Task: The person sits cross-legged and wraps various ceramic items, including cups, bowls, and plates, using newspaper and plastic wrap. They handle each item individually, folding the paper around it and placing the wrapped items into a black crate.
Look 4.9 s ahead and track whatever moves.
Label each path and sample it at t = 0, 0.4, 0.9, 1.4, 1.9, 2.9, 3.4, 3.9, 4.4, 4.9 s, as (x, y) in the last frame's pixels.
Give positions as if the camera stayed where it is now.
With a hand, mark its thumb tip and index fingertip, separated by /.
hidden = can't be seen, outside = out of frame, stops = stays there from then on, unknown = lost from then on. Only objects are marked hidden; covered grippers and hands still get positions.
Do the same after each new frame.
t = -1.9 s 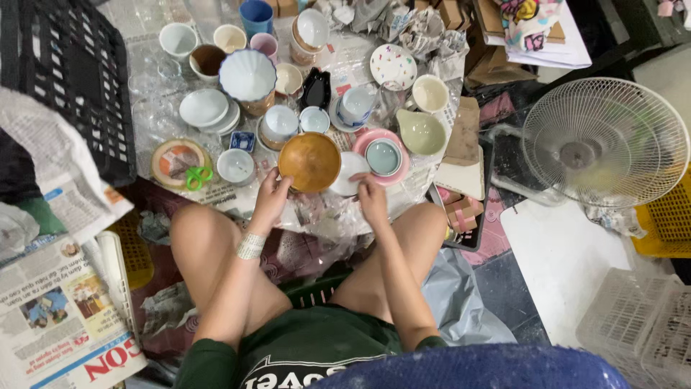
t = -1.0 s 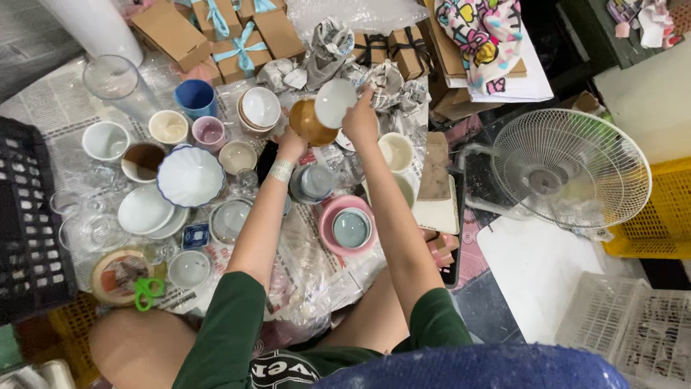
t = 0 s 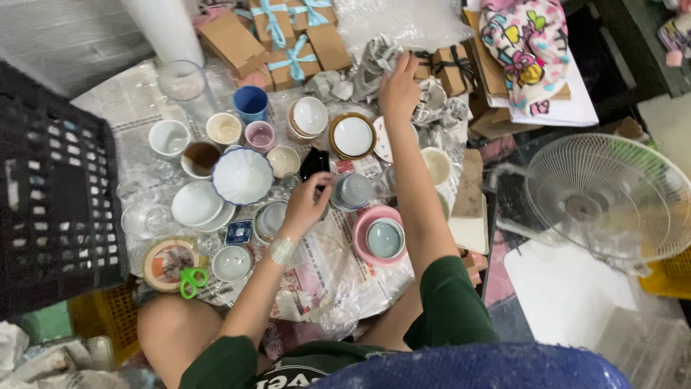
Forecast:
large newspaper sheet with blue headline: (376, 63) (385, 64) (378, 100) (305, 279) (317, 280) (308, 271) (308, 277) (314, 266) (333, 262) (324, 254)
left hand: (329, 188)/(327, 175) (310, 203)/(309, 188) (269, 232)/(266, 221) (318, 308)/(295, 279) (321, 308)/(303, 274) (315, 301)/(277, 266) (316, 307)/(288, 277) (314, 314)/(298, 279) (312, 302)/(300, 278) (294, 289)/(289, 275)
right hand: (385, 84)/(400, 65) (386, 91)/(385, 78) (387, 134)/(391, 128) (323, 314)/(317, 308) (317, 324)/(319, 310) (324, 280)/(332, 254) (331, 280)/(335, 257) (317, 301)/(322, 260) (342, 267)/(339, 260) (330, 269)/(329, 254)

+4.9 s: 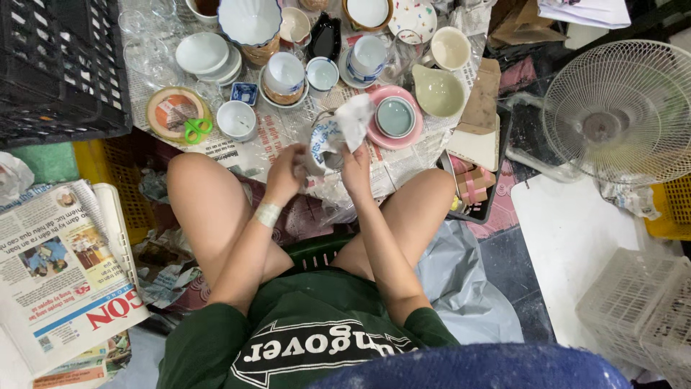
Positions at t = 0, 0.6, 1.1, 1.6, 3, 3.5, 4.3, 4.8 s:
tall clear glass: hidden hidden (308, 139) (332, 159) outside outside outside outside
large newspaper sheet with blue headline: (337, 136) (310, 119) (296, 115) (309, 140) (326, 123) (321, 118) (311, 108) (181, 51)
left hand: (305, 165)/(302, 150) (329, 183)/(308, 146) (322, 177)/(316, 164) (312, 177)/(307, 167) (324, 164)/(316, 165) (313, 161)/(309, 147) (307, 156)/(305, 138) (205, 122)/(178, 96)
right hand: (342, 145)/(342, 132) (328, 157)/(346, 146) (337, 184)/(335, 172) (318, 173)/(336, 129) outside outside outside outside

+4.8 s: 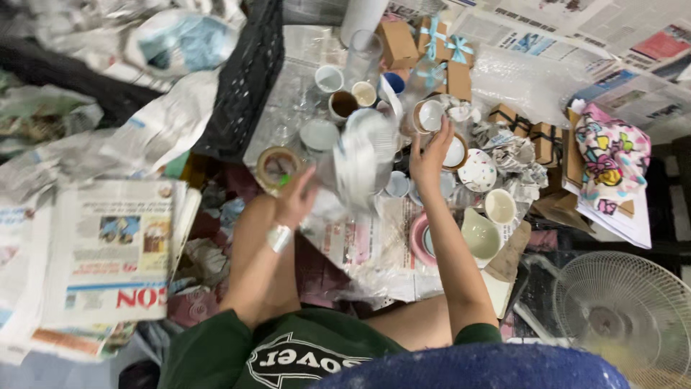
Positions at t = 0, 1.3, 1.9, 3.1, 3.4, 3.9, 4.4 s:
large newspaper sheet with blue headline: (362, 157) (211, 20) (297, 105) (297, 105) (297, 105) (227, 189) (188, 205)
crumpled newspaper wrapper: (462, 111) (462, 111) (462, 111) (467, 115) (498, 122) (392, 259) (374, 272)
left hand: (316, 188)/(312, 165) (219, 63)/(203, 80) (322, 78)/(296, 35) (391, 187)/(395, 170) (389, 183)/(393, 169) (297, 196)/(293, 175) (234, 218)/(222, 213)
right hand: (415, 134)/(444, 114) (218, 90)/(223, 70) (452, 138)/(458, 129) (463, 126)/(478, 111) (474, 134)/(510, 120) (377, 276)/(399, 252) (363, 282)/(387, 262)

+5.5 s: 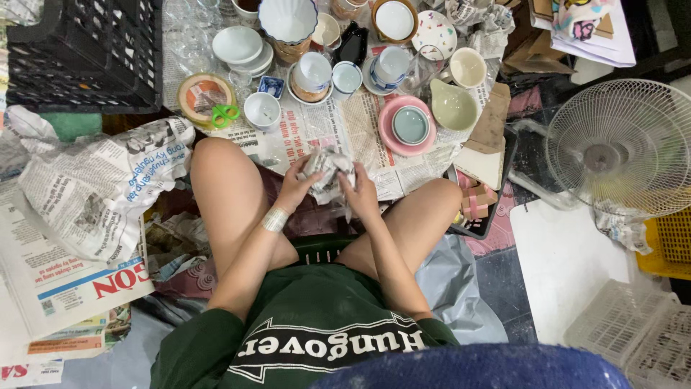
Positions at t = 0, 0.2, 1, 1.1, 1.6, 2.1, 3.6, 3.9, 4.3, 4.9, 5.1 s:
crumpled newspaper wrapper: (327, 171) (326, 163) (313, 172) (309, 169) (332, 161) (324, 167) (320, 162) (322, 161) (320, 157) outside outside
small pale ceramic cup: hidden hidden hidden hidden hidden hidden (368, 103) (353, 56) (343, 71) (350, 77) (350, 77)
left hand: (322, 174)/(315, 155) (317, 167)/(309, 152) (298, 171)/(307, 167) (294, 169)/(305, 167) (304, 167)/(314, 166) (306, 168)/(312, 170) (286, 162)/(297, 163) (289, 161)/(298, 161) (293, 163)/(289, 156) outside outside/(8, 13)
right hand: (339, 176)/(351, 162) (340, 165)/(353, 150) (317, 192)/(337, 154) (320, 187)/(337, 157) (355, 167)/(354, 172) (328, 177)/(341, 164) (375, 94)/(378, 97) (339, 63)/(360, 70) (330, 80)/(350, 82) (353, 87)/(374, 71) (351, 109)/(365, 96)

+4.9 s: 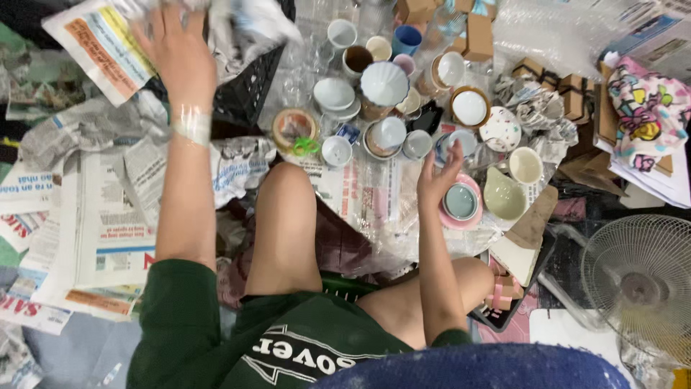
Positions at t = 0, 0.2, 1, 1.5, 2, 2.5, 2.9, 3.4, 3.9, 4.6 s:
crumpled newspaper wrapper: (235, 30) (220, 31) hidden hidden hidden hidden hidden hidden hidden hidden
small crumpled newspaper wrapper: (514, 91) (514, 91) (514, 91) (514, 91) (514, 91) (521, 101) (529, 115) (400, 211) (387, 221) (396, 216)
left hand: (192, 36)/(198, 18) (203, 30)/(194, 39) unknown
right hand: (426, 154)/(449, 147) (421, 172)/(437, 165) (500, 230)/(510, 228) (505, 219)/(511, 215) (529, 117)/(553, 95) (522, 107)/(531, 102) (535, 125)/(548, 125) (403, 219)/(424, 202) (405, 223)/(412, 212) (418, 214)/(420, 206)

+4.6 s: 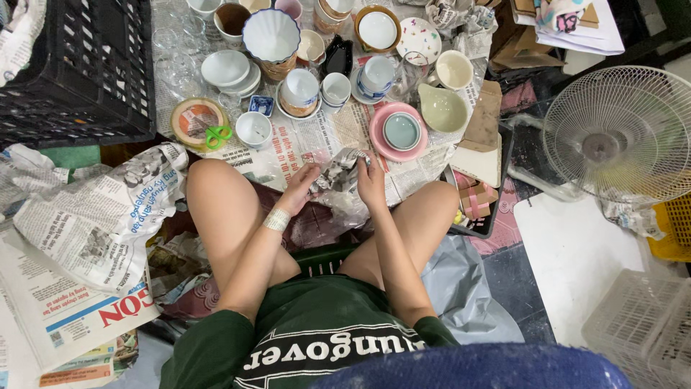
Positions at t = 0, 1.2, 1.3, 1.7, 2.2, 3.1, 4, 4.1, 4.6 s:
small crumpled newspaper wrapper: (339, 171) (345, 170) (346, 169) (345, 158) (335, 142) (326, 165) (331, 158) (331, 158) (328, 149)
small clear glass: hidden hidden hidden hidden hidden hidden (159, 108) (138, 99) (143, 93)
left hand: (317, 169)/(321, 170) (314, 172)/(318, 161) (310, 169)/(314, 159) (306, 171)/(304, 163) (315, 175)/(312, 166) (308, 183)/(300, 151) (177, 108)/(167, 97) (161, 104)/(140, 91) (161, 100)/(136, 83)
right hand: (360, 161)/(360, 152) (368, 163)/(357, 158) (368, 160)/(359, 154) (365, 166)/(345, 159) (334, 163)/(329, 179) (333, 180)/(334, 167) (345, 166)/(337, 161) stops

